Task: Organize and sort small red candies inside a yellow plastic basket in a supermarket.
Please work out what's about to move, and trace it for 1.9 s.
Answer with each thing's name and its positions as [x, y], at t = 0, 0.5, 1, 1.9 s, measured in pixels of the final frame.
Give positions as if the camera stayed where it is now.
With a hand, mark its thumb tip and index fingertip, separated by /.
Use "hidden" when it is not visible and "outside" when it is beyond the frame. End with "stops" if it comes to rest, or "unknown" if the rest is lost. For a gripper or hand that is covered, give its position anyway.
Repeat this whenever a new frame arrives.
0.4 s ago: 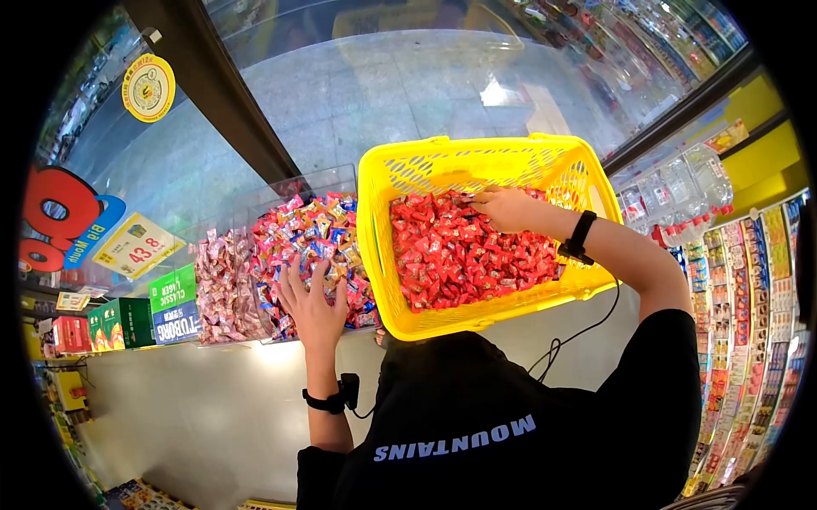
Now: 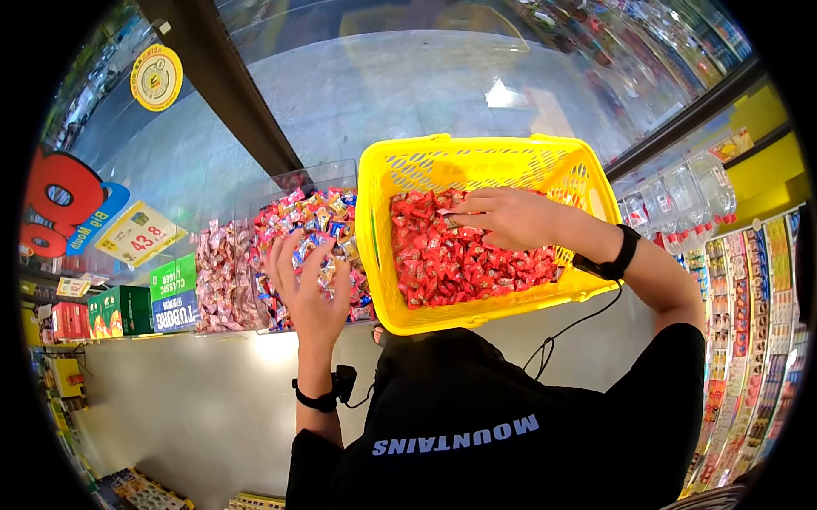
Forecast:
left hand: [344, 266]/[329, 246] [429, 275]/[424, 248] [344, 271]/[330, 273] [394, 299]/[381, 282]
right hand: [487, 239]/[454, 221] [490, 276]/[454, 257] [458, 270]/[444, 260] [404, 297]/[398, 281]

